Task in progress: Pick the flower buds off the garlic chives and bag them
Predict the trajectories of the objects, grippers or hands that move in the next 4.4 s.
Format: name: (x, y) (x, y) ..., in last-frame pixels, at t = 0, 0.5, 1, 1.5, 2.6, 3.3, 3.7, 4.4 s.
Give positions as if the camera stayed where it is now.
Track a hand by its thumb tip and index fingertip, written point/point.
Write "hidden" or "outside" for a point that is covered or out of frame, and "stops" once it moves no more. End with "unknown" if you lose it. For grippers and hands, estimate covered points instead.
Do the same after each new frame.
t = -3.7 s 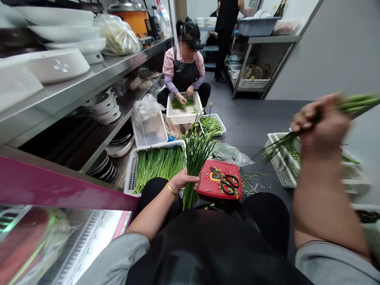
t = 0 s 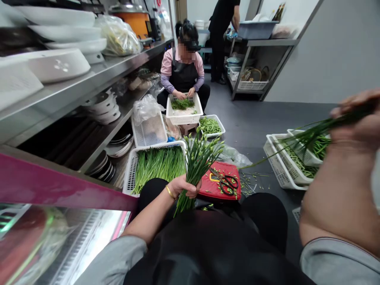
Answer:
large bunch of garlic chives: (194, 173) (204, 175) (194, 166) (201, 167) (202, 170) (199, 173) (200, 172) (194, 165)
small bunch of garlic chives: (335, 121) (249, 123) (325, 123) (236, 152) (229, 150) (227, 153) (226, 157) hidden
left hand: (194, 191)/(194, 191) (201, 199)/(202, 198) (201, 180)/(196, 180) (209, 179)/(201, 179) (210, 186)/(205, 183) (211, 183)/(203, 184) (210, 183)/(203, 185) (204, 172)/(197, 172)
right hand: (350, 86)/(329, 108) (244, 110)/(238, 115) (318, 102)/(314, 115) (217, 136)/(217, 136) (216, 136)/(224, 144) (212, 144)/(216, 144) (213, 140)/(218, 142) unknown

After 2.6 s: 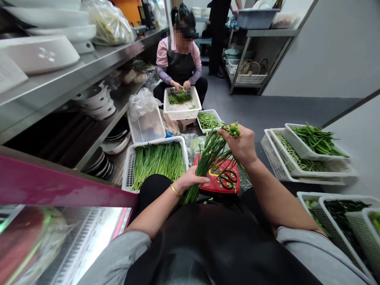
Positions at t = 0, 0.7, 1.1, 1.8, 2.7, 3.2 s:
large bunch of garlic chives: (203, 165) (200, 168) (201, 167) (194, 160) (194, 159) (192, 162)
small bunch of garlic chives: (232, 144) (229, 148) (228, 152) hidden hidden (279, 142)
left hand: (212, 180)/(206, 178) (212, 178)/(204, 179) (212, 178)/(204, 179) (205, 167)/(197, 168) (202, 169)/(196, 168) (198, 174)/(199, 173)
right hand: (218, 131)/(226, 138) (214, 138)/(217, 139) (215, 134)/(220, 137) unknown

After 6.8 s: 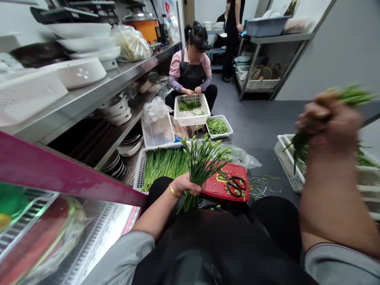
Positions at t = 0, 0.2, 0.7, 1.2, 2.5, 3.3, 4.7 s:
large bunch of garlic chives: (198, 174) (203, 176) (179, 157) (201, 145) (207, 156) (229, 156) (224, 158)
small bunch of garlic chives: (318, 120) (248, 147) (294, 129) (214, 161) hidden hidden hidden
left hand: (200, 190)/(199, 191) (207, 195)/(205, 195) (190, 159)/(184, 160) (209, 155)/(211, 148) (219, 168)/(215, 166) (242, 169)/(228, 169) (237, 169)/(224, 171)
right hand: (323, 92)/(315, 106) (235, 131)/(225, 133) (339, 71)/(330, 89) (199, 153)/(201, 157) (244, 118)/(251, 108) (256, 129)/(257, 127) (253, 135)/(251, 134)

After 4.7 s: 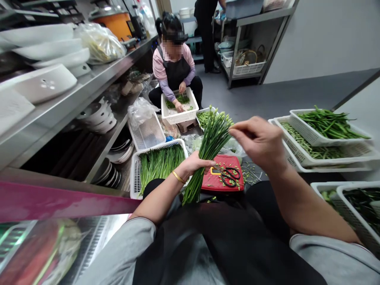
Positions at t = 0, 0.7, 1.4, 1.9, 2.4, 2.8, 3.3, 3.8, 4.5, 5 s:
left hand: (219, 165)/(208, 168) (218, 167)/(208, 168) (217, 170)/(208, 168) (216, 173)/(207, 170) (219, 165)/(209, 164) (215, 163)/(207, 162) (211, 160)/(209, 157) (198, 155)/(198, 150) (209, 160)/(203, 160) (217, 172)/(209, 172)
right hand: (228, 128)/(227, 127) (223, 120)/(226, 123) (219, 134)/(217, 133) (218, 137)/(217, 137) (218, 138)/(223, 141) (219, 135)/(227, 142) (211, 142)/(221, 132) (221, 147)/(220, 147) (265, 113)/(267, 104) (191, 144)/(198, 144)

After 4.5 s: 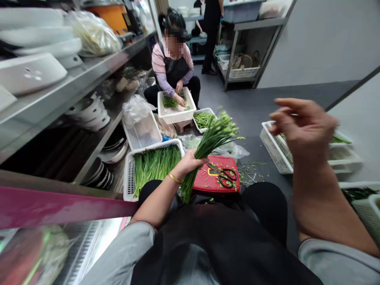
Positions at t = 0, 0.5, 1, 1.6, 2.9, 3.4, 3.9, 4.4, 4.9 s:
large bunch of garlic chives: (202, 152) (207, 160) (196, 150) (193, 150) (216, 164) (216, 163) (216, 163) (216, 164) (218, 173)
black-handled scissors: (223, 175) (223, 175) (223, 175) (224, 174) (254, 170) (248, 173) (252, 174) (253, 177) (255, 179)
left hand: (212, 161)/(205, 161) (221, 173)/(212, 173) (208, 163)/(208, 159) (194, 150)/(196, 148) (233, 170)/(226, 170) (233, 170)/(227, 170) (232, 170)/(227, 168) (228, 175)/(228, 178) (237, 184)/(231, 182)
right hand: (274, 116)/(275, 107) (198, 144)/(202, 144) (180, 141)/(189, 140) (228, 181)/(228, 178) (244, 174)/(247, 177) (242, 178)/(243, 185) (244, 176)/(249, 181) (254, 185)/(251, 187) (248, 180)/(251, 181)

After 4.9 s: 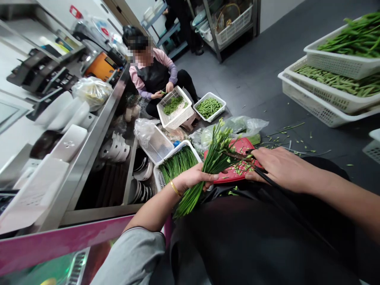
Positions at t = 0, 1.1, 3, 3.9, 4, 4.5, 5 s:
large bunch of garlic chives: (205, 173) (209, 178) (182, 171) (193, 173) (194, 172) (199, 172) (204, 170)
black-handled scissors: (252, 165) (255, 158) (237, 164) (214, 176) stops
left hand: (223, 180)/(227, 175) (223, 189)/(230, 189) (191, 157)/(188, 157) (207, 167)/(205, 168) (209, 168)/(206, 169) (212, 168)/(208, 169) (212, 165)/(215, 160)
right hand: (240, 169)/(254, 165) (252, 167)/(261, 174) (237, 165)/(244, 166) (200, 150)/(197, 143) (199, 152)/(197, 147) (211, 162)/(215, 162) (211, 154)/(209, 146)

